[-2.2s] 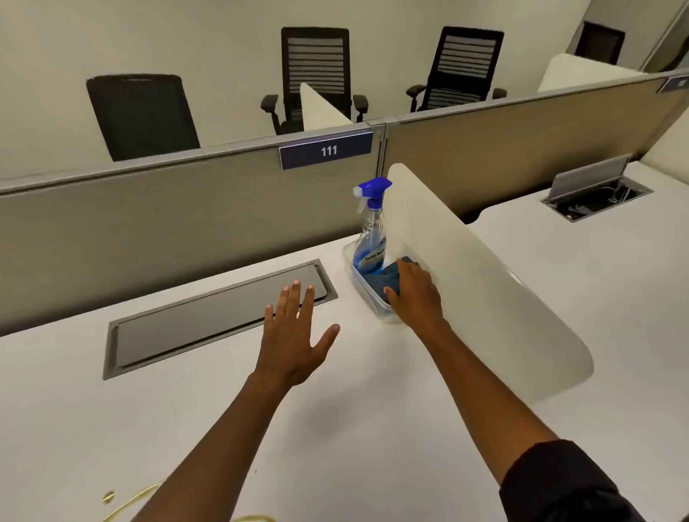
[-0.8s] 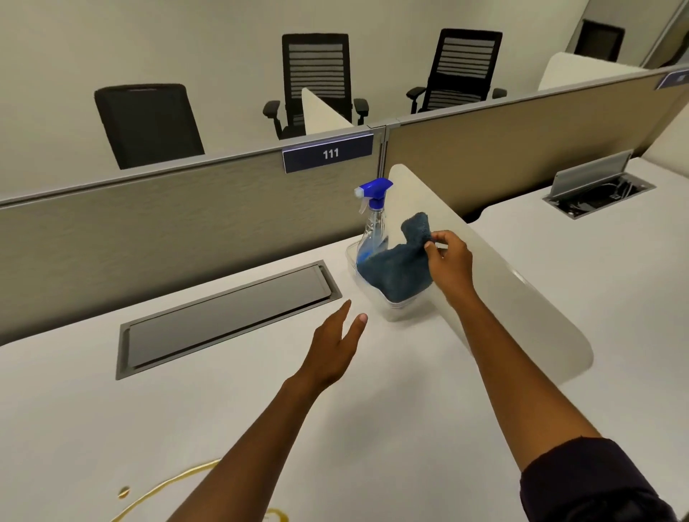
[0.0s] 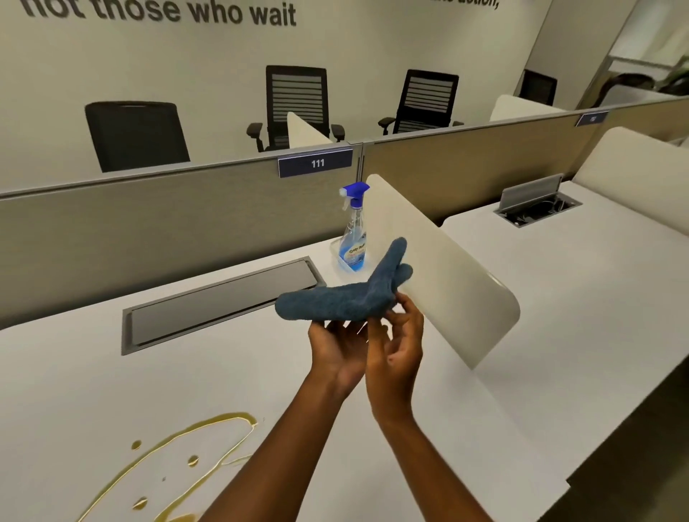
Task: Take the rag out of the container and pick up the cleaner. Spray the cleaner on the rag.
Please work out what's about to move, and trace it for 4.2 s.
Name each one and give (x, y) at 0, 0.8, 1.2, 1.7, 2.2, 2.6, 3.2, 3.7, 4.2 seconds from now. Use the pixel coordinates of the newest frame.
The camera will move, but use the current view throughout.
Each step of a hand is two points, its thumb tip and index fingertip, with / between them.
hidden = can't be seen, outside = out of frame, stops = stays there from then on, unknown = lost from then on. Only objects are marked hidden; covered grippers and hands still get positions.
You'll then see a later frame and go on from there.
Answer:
blue cloth rag: (350, 298) (281, 322) (274, 311) (257, 305) (262, 306) (266, 316) (196, 419) outside outside
spray bottle of blue cleaner: (353, 230) (353, 230) (353, 230) (355, 231) (362, 211) (372, 225) (308, 465) outside outside
left hand: (328, 298)/(360, 294) (238, 313)/(274, 302) (229, 304)/(261, 295) (215, 300)/(242, 293) (217, 297)/(248, 290) (217, 304)/(250, 296) (148, 383)/(219, 364) outside/(147, 502) outside/(167, 495)
right hand: (372, 315)/(389, 296) (385, 294)/(398, 283) (353, 218)/(369, 210) (341, 205)/(356, 200) (351, 184)/(369, 177) (345, 172)/(357, 170) (195, 430)/(222, 397) outside outside

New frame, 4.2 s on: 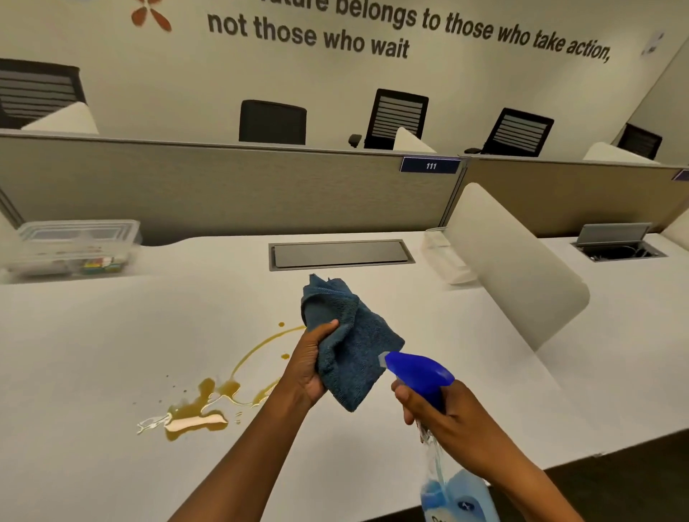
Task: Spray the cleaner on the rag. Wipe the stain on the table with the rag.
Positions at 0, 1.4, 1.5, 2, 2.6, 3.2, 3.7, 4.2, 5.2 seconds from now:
blue cloth rag: (349, 340) (391, 334) (393, 334) (390, 330) (390, 316) (397, 318) (407, 337) (404, 346) (373, 388)
spray bottle of blue cleaner: (444, 457) (487, 439) (485, 439) (520, 382) (513, 340) stops
left hand: (343, 323)/(347, 319) (373, 312)/(382, 308) (374, 312)/(385, 307) (374, 309)/(383, 305) (375, 296)/(384, 293) (378, 297)/(387, 296) (375, 299)/(404, 305) (352, 317)/(361, 318) (203, 348)/(205, 326)
right hand: (400, 387)/(397, 403) (454, 382)/(463, 396) (452, 380)/(464, 398) (528, 333)/(516, 325) (520, 307)/(527, 299) (561, 308)/(590, 300) (437, 339)/(424, 335) (467, 333)/(431, 334) (408, 387)/(389, 383)

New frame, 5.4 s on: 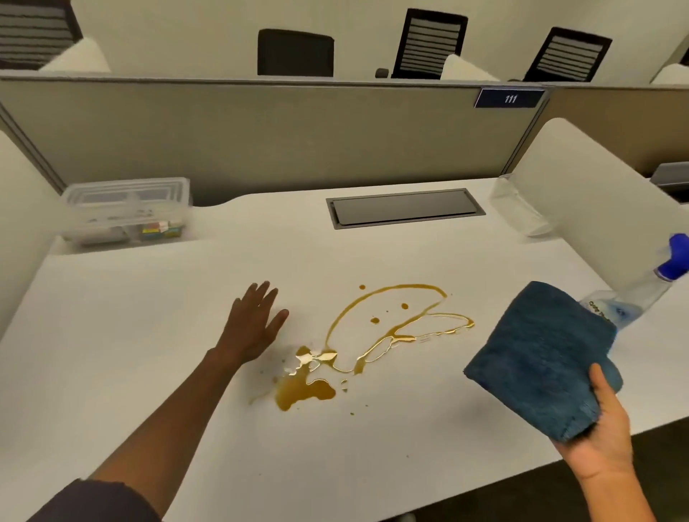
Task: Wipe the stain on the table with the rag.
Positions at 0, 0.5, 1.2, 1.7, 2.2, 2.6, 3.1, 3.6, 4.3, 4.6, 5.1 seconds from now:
blue cloth rag: (544, 358) (537, 314) (430, 290) (307, 320) (354, 322) (400, 316) (282, 395) (387, 320) (185, 426) (175, 456) (358, 332)
left hand: (285, 312)/(273, 289) (256, 305)/(248, 296) (249, 307)/(249, 287) (245, 307)/(249, 286) (248, 307)/(251, 287) (247, 308)/(249, 288) (247, 306)/(247, 286) (236, 302)/(237, 284) (233, 295)/(233, 277) (236, 301)/(236, 280) (189, 315)/(189, 293)
right hand: (593, 360)/(567, 349) (514, 309)/(526, 313) (410, 280)/(429, 271) (279, 334)/(292, 311) (341, 322)/(352, 302) (385, 314)/(396, 303) (261, 424)/(266, 387) (371, 319)/(392, 300) (146, 478)/(150, 429) (139, 506)/(146, 466) (339, 329)/(360, 316)

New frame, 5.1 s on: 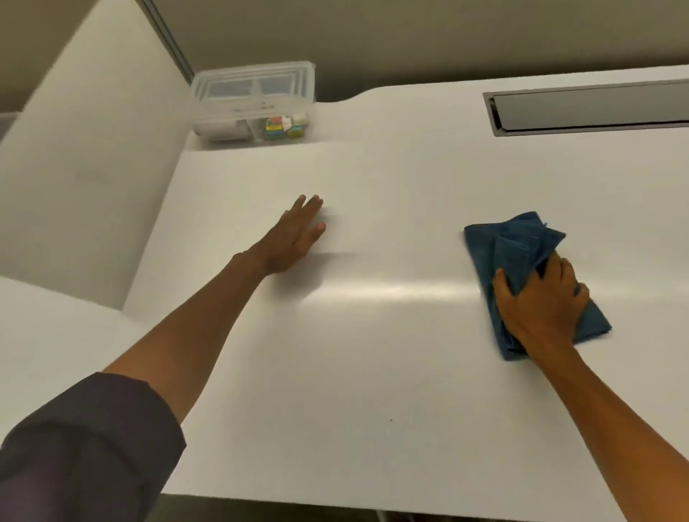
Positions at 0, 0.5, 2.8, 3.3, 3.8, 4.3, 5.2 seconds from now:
blue cloth rag: (527, 280) (297, 391) hidden hidden outside (476, 193) (583, 223)
left hand: (318, 227)/(317, 201) (300, 253)/(297, 225) unknown
right hand: (503, 272)/(530, 259) (265, 438)/(280, 381) unknown

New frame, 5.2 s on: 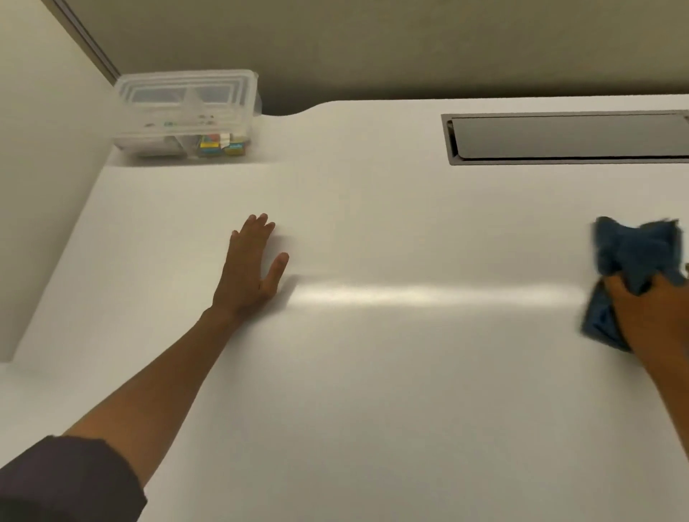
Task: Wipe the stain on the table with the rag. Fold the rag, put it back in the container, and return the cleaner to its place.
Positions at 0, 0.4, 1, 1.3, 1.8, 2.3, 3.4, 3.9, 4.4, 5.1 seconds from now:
blue cloth rag: (532, 271) (586, 291) (182, 463) (216, 455) (671, 399) (342, 433) outside (632, 475) (498, 479) outside
left hand: (281, 255)/(270, 225) (280, 256)/(282, 234) (192, 299)/(190, 270) (209, 309)/(207, 281) (221, 317)/(210, 278) (229, 321)/(219, 274) (231, 321)/(222, 277) unknown

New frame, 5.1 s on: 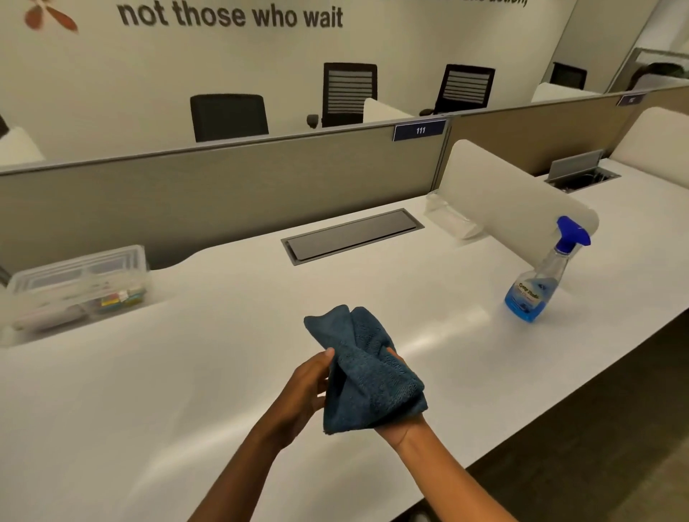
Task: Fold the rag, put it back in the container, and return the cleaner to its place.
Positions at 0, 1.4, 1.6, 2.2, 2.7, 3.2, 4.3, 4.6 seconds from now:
blue cloth rag: (364, 371) (450, 273) (451, 266) (463, 263) (458, 253) (460, 216) (469, 203) (471, 208)
left hand: (336, 351)/(353, 352) (426, 261)/(426, 265) (426, 264)/(420, 254) (425, 255)/(431, 252) (425, 248)/(435, 245) (434, 219)/(437, 214) (448, 203)/(440, 209) (455, 209)/(441, 215)
right hand: (370, 355)/(360, 349) (466, 257)/(454, 255) (473, 257)/(458, 247) (483, 254)/(484, 246) (473, 238)/(457, 250) (475, 211)/(474, 214) (477, 199)/(497, 196) (476, 206)/(490, 194)

